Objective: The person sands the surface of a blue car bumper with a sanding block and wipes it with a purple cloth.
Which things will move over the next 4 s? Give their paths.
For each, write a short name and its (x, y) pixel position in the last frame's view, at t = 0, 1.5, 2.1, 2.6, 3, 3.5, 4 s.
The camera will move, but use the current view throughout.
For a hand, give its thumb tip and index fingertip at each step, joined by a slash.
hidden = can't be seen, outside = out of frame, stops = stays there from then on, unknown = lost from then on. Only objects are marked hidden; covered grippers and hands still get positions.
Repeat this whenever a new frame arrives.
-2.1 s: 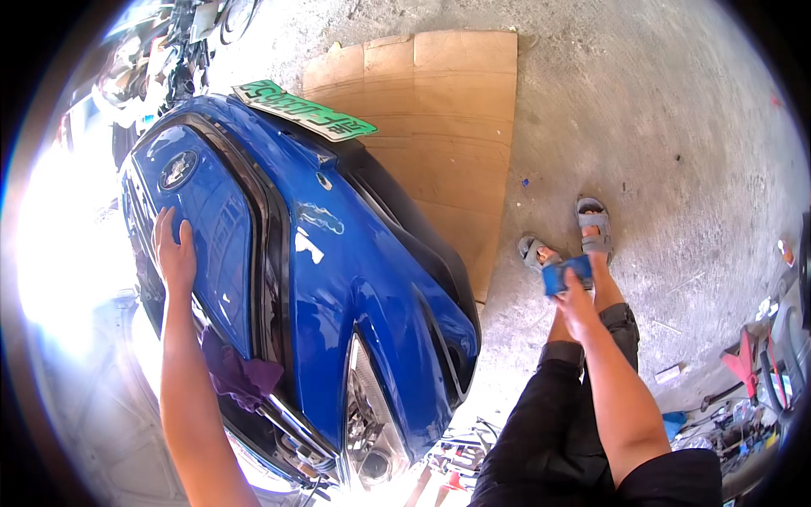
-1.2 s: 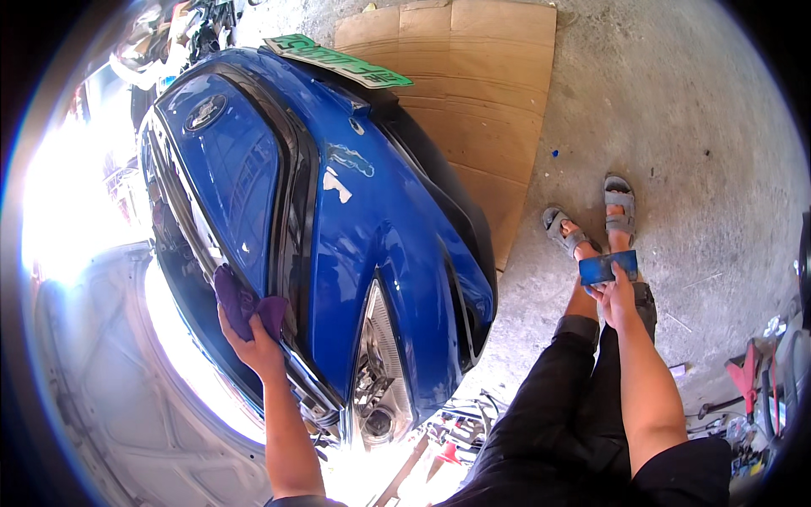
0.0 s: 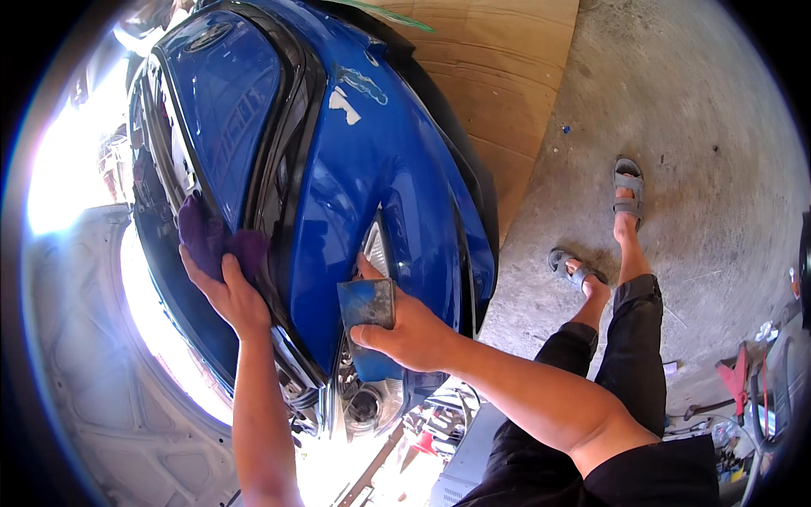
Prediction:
purple cloth: (218, 243) (217, 261) (224, 262) (229, 257) stops
blue sanding block with dark sandpaper: (370, 328) (455, 313) (374, 243) (359, 256) (349, 273) (354, 256) (366, 236)
right hand: (354, 331)/(362, 273) (448, 311)/(430, 280) (368, 258)/(375, 245) (346, 261)/(365, 228) (341, 283)/(355, 253) (345, 270)/(357, 242) (354, 244)/(365, 220)

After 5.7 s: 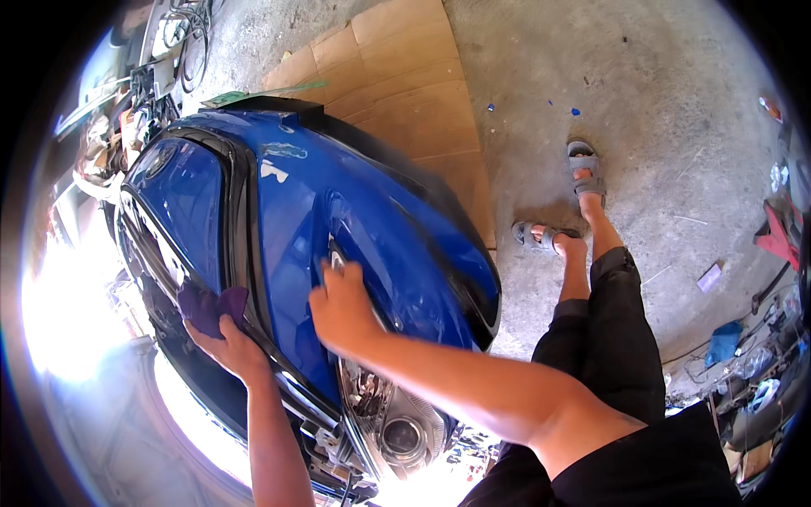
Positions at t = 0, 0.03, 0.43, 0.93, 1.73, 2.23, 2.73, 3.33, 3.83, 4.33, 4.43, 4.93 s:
blue sanding block with dark sandpaper: (322, 279) (321, 293) (327, 266) (326, 287) (324, 307) (360, 280) (335, 297) (420, 270) (411, 226) (407, 224) (403, 234) (391, 287)
left hand: (220, 317)/(187, 315) (219, 318)/(187, 316) (220, 317)/(188, 315) (220, 318)/(187, 315) (219, 318)/(186, 317) (220, 315)/(186, 314) (220, 315)/(187, 315) (223, 311)/(189, 313) (225, 313)/(189, 316) (226, 312)/(187, 320) (220, 319)/(180, 327) (406, 307)/(389, 276)
right hand: (317, 285)/(328, 260) (316, 298)/(326, 272) (323, 288)/(326, 266) (322, 294)/(323, 283) (324, 305)/(330, 279) (351, 296)/(358, 257) (324, 317)/(336, 259) (406, 223)/(386, 235) (403, 223)/(406, 205) (409, 212)/(411, 206) (406, 220)/(410, 215) (394, 300)/(386, 257)

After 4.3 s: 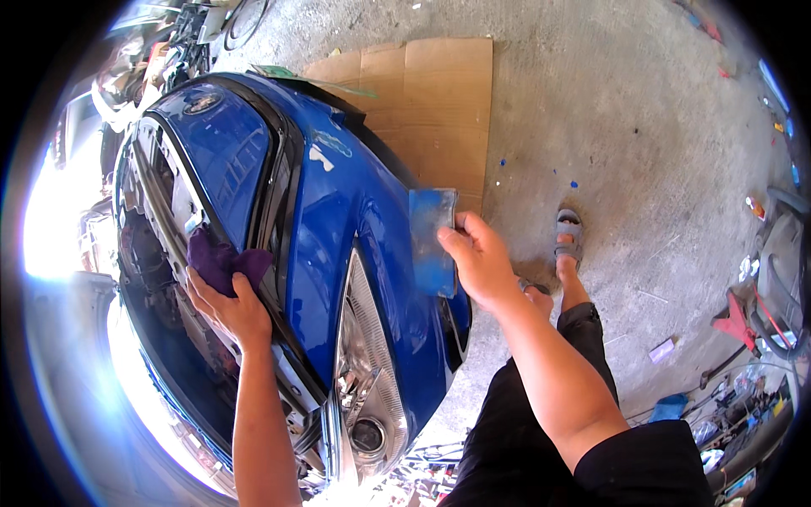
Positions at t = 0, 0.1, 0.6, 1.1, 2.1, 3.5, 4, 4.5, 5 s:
blue sanding block with dark sandpaper: (433, 242) (432, 249) (423, 286) (436, 297) (433, 309) (445, 329) (452, 344) (446, 345) (435, 332)
left hand: (233, 274)/(189, 269) (227, 278)/(185, 272) (430, 305)/(418, 278) (441, 330)/(431, 294) (408, 311)/(407, 286) (445, 338)/(443, 322) (440, 336)/(445, 336) (426, 333)/(427, 348) (416, 330)/(431, 340)
right hand: (441, 232)/(439, 229) (441, 238)/(439, 236) (430, 294)/(426, 261) (430, 309)/(432, 275) (451, 283)/(436, 281) (444, 303)/(442, 281) (434, 315)/(435, 302) (429, 319)/(428, 304) (454, 328)/(433, 310)

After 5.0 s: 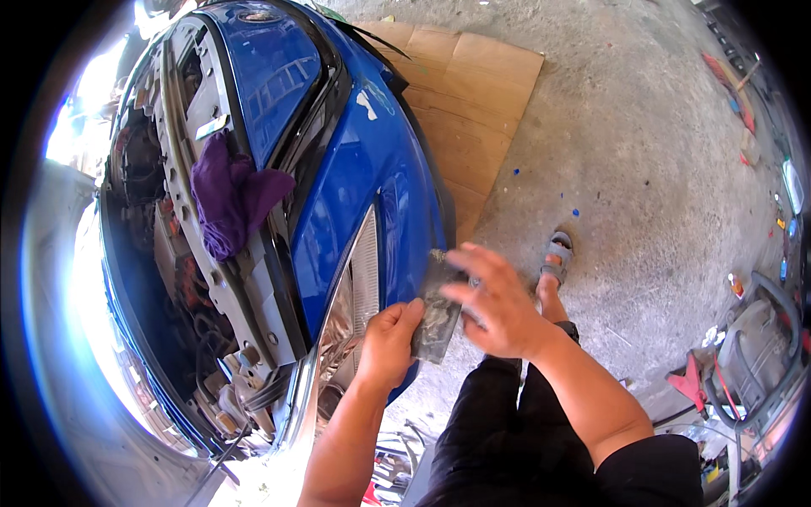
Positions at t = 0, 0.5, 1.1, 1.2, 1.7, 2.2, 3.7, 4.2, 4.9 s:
blue sanding block with dark sandpaper: (440, 308) (459, 303) (460, 298) (453, 298) (475, 304) (516, 206) (385, 171) stops
left hand: (418, 302)/(429, 316) (427, 298)/(426, 276) (438, 308)/(430, 294) (431, 304)/(425, 292) (462, 312)/(457, 302) (456, 277)/(449, 273) (325, 324)/(289, 332) stops
right hand: (462, 308)/(451, 283) (456, 294)/(450, 263) (475, 285)/(475, 250) (480, 303)/(471, 273) (468, 306)/(475, 297) (510, 208)/(506, 200) (378, 183)/(390, 165) stops

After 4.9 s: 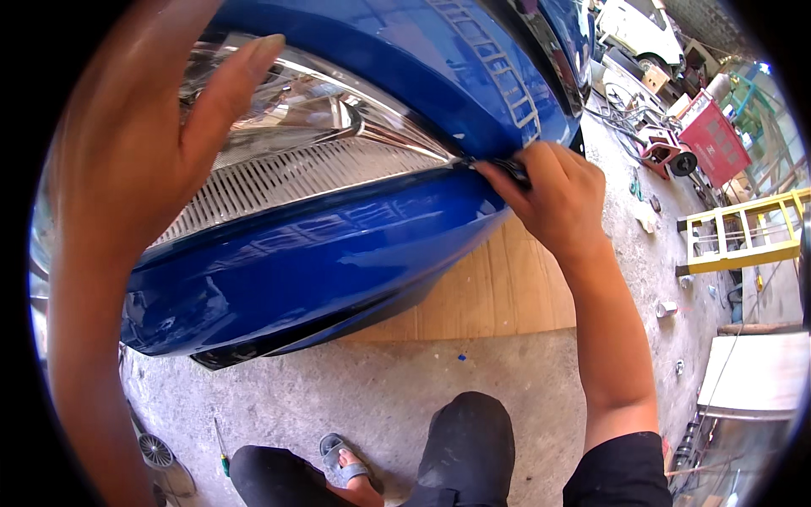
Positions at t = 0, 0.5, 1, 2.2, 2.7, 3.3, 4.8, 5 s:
blue sanding block with dark sandpaper: (508, 170) (521, 175) (510, 168) (514, 216) (507, 199) stops
left hand: (213, 90)/(223, 8) (214, 85)/(228, 3) (213, 79)/outside (227, 54)/outside (213, 62)/outside unknown
right hand: (481, 163)/(526, 172) (493, 169)/(534, 171) (486, 172)/(530, 166) (511, 229)/(517, 194) (500, 218)/(482, 180) stops

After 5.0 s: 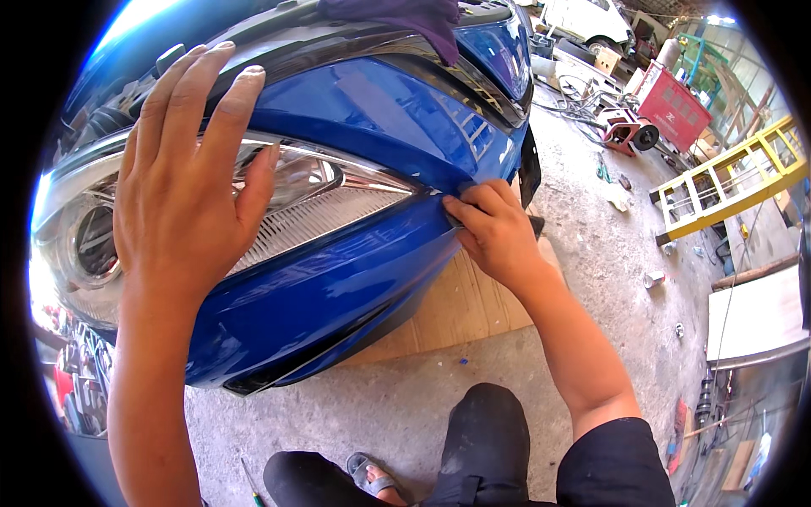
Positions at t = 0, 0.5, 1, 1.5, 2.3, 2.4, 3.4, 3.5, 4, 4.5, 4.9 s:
purple cloth: (405, 15) (405, 15) (405, 15) (405, 15) (405, 15) (405, 15) (421, 1) outside (413, 209) (480, 221) (421, 225)
blue sanding block with dark sandpaper: (470, 215) (468, 215) (463, 214) (504, 244) (499, 258) (509, 264) (477, 392) (485, 391) (476, 385) (491, 387) (484, 382)
right hand: (462, 228)/(444, 202) (468, 229)/(448, 201) (459, 228)/(443, 203) (489, 251)/(481, 222) (463, 259)/(454, 214) (469, 260)/(462, 215) (469, 394)/(472, 371) (480, 389)/(484, 368) (473, 384)/(476, 363) (485, 390)/(487, 369) (481, 384)/(483, 363)

